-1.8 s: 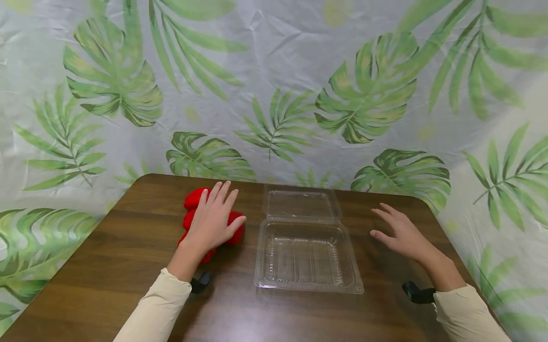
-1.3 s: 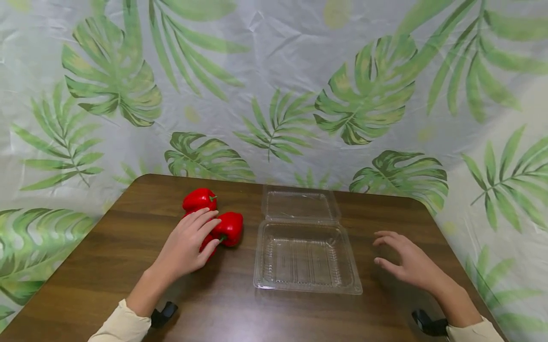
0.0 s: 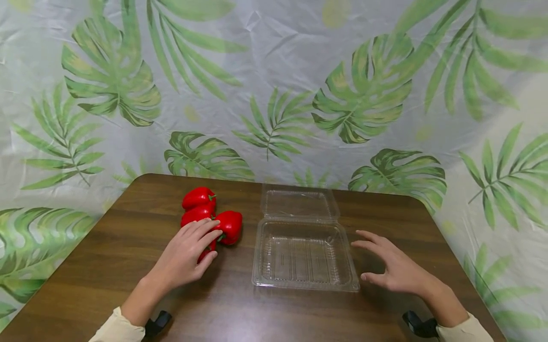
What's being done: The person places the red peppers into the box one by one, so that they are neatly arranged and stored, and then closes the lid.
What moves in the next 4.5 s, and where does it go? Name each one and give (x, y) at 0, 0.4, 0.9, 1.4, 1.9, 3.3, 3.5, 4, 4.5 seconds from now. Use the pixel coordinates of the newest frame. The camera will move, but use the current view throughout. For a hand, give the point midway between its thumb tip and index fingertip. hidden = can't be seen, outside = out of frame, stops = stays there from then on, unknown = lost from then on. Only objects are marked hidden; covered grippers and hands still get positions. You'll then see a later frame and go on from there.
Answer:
red bell pepper: (206, 252) (206, 252) (206, 252) (206, 252) (206, 252) (195, 247) stops
left hand: (223, 241) (226, 242) (226, 243) (219, 241) (198, 235) (202, 249) stops
right hand: (358, 258) (352, 260) (346, 260) stops

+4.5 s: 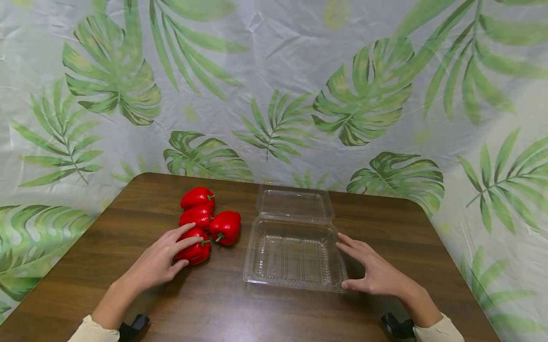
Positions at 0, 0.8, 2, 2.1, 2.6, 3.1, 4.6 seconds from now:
red bell pepper: (194, 247) (192, 248) (198, 246) (199, 245) (205, 243) (219, 234) (255, 228)
left hand: (200, 249) (199, 249) (203, 247) (204, 247) (213, 243) (227, 234) (262, 227)

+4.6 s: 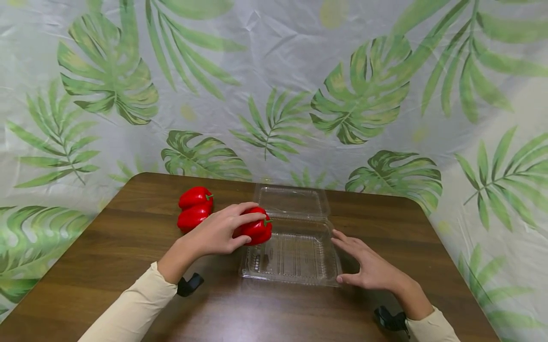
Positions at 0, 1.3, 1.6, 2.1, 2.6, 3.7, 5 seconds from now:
red bell pepper: (253, 227) (266, 230) (272, 232) (277, 235) (283, 238) (299, 242) (307, 239)
left hand: (261, 227) (275, 230) (280, 232) (286, 235) (291, 237) (305, 240) (313, 238)

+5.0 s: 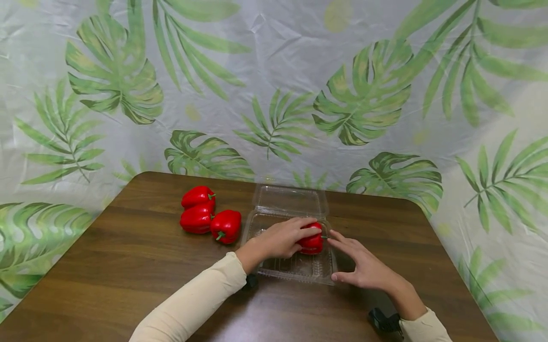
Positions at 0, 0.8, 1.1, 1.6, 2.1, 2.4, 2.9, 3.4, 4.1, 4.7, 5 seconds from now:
left hand: (315, 238) (287, 221) (261, 211) (229, 203) (218, 209) (211, 212) (210, 219) (209, 219) (203, 220) (197, 214) (198, 209)

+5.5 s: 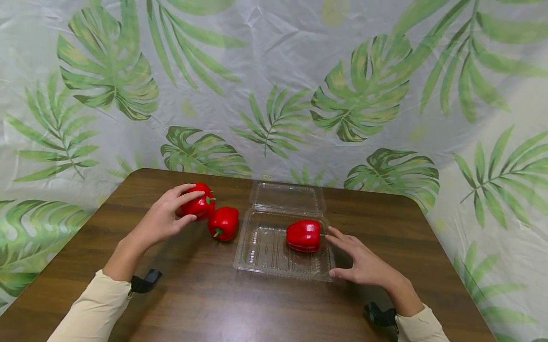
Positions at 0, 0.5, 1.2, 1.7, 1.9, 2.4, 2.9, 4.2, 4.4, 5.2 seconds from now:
red bell pepper: (195, 204) (205, 209) (239, 221) (266, 234) (270, 238) (279, 249) (288, 256) (301, 260) stops
left hand: (204, 205) (214, 209) (247, 223) (274, 237) (279, 240) (288, 247) (297, 254) (305, 255) (306, 256) (310, 257)

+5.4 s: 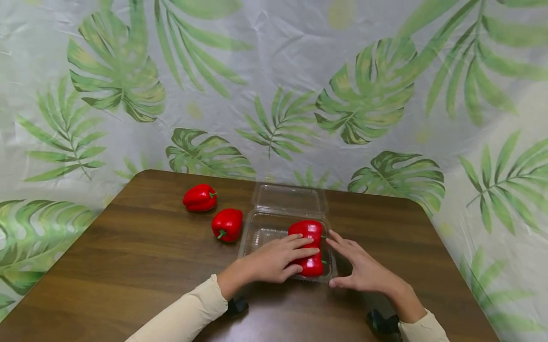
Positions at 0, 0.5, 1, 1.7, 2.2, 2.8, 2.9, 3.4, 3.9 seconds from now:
left hand: (313, 258) (310, 254) (298, 243) (220, 189) (207, 188) (206, 195) stops

